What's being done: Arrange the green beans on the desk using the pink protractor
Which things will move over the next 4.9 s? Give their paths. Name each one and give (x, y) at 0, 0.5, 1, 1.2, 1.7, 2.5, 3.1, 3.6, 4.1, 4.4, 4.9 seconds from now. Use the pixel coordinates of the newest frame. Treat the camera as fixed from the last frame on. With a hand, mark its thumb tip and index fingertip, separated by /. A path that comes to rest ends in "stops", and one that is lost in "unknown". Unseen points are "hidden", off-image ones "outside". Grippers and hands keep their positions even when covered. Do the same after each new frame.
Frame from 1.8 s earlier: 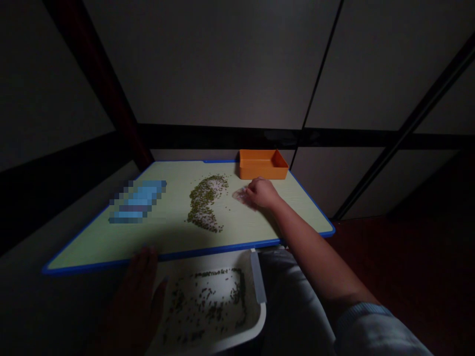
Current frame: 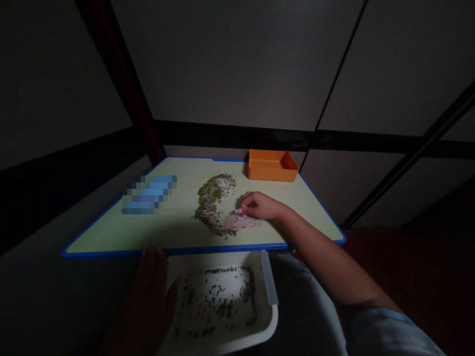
pink transparent protractor: (240, 221) (241, 205) (246, 203) (249, 200) (247, 204) (249, 217) (253, 222) (251, 220) (253, 218) stops
white plastic container with grey clip: (220, 299) (227, 302) (233, 307) (227, 303) (218, 301) (220, 298) stops
left hand: (174, 285)/(164, 254) (166, 285)/(161, 262) (174, 293)/(174, 256) (180, 282)/(163, 252) (177, 280)/(158, 250) (190, 278)/(168, 247) stops
right hand: (237, 212)/(247, 218) (244, 197)/(251, 205) (248, 196)/(253, 203) (252, 192)/(254, 198) (248, 198)/(253, 203) (246, 210)/(254, 215) (248, 214)/(257, 218) (248, 212)/(255, 218) (250, 211)/(256, 217) stops

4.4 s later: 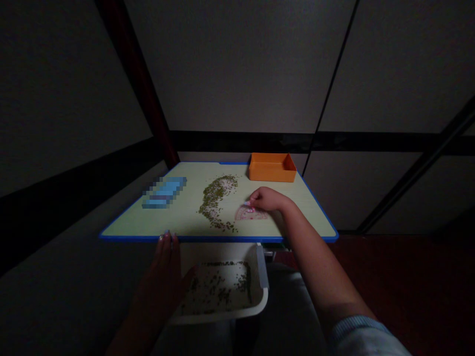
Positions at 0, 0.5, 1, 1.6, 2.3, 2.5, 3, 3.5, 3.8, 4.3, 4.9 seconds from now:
pink transparent protractor: (251, 213) (250, 212) (250, 208) (248, 209) (250, 203) (250, 200) (254, 198) (252, 198) (245, 206) (248, 217) (250, 223)
right hand: (248, 205)/(255, 211) (247, 204)/(255, 210) (250, 202)/(256, 208) (248, 202)/(254, 209) (250, 197)/(257, 204) (252, 190)/(257, 199) (256, 191)/(261, 198) (255, 192)/(260, 199) (246, 200)/(252, 207) (244, 211)/(253, 214) (247, 216)/(253, 220)

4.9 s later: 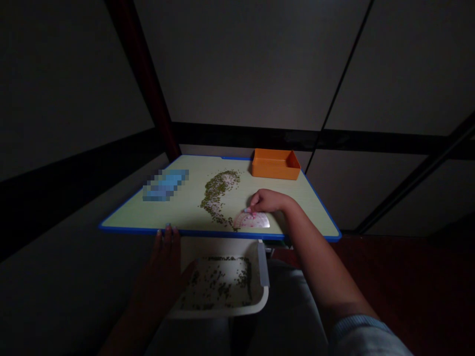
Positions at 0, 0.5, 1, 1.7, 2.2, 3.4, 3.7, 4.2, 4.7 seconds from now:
pink transparent protractor: (252, 220) (251, 223) (251, 224) (250, 218) (249, 223) (249, 214) (250, 207) (246, 206) (251, 207)
right hand: (249, 212)/(255, 216) (248, 215)/(254, 219) (249, 218)/(256, 220) (249, 212)/(256, 216) (245, 217)/(254, 219) (247, 206)/(257, 212) (250, 199)/(260, 206) (246, 197)/(255, 205) (250, 200)/(260, 205)

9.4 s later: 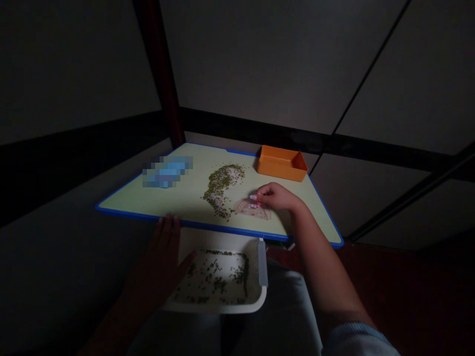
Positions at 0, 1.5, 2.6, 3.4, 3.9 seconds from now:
right hand: (252, 200)/(260, 208) (251, 200)/(260, 208) (251, 209)/(259, 214) (249, 210)/(259, 215) (248, 204)/(257, 212)

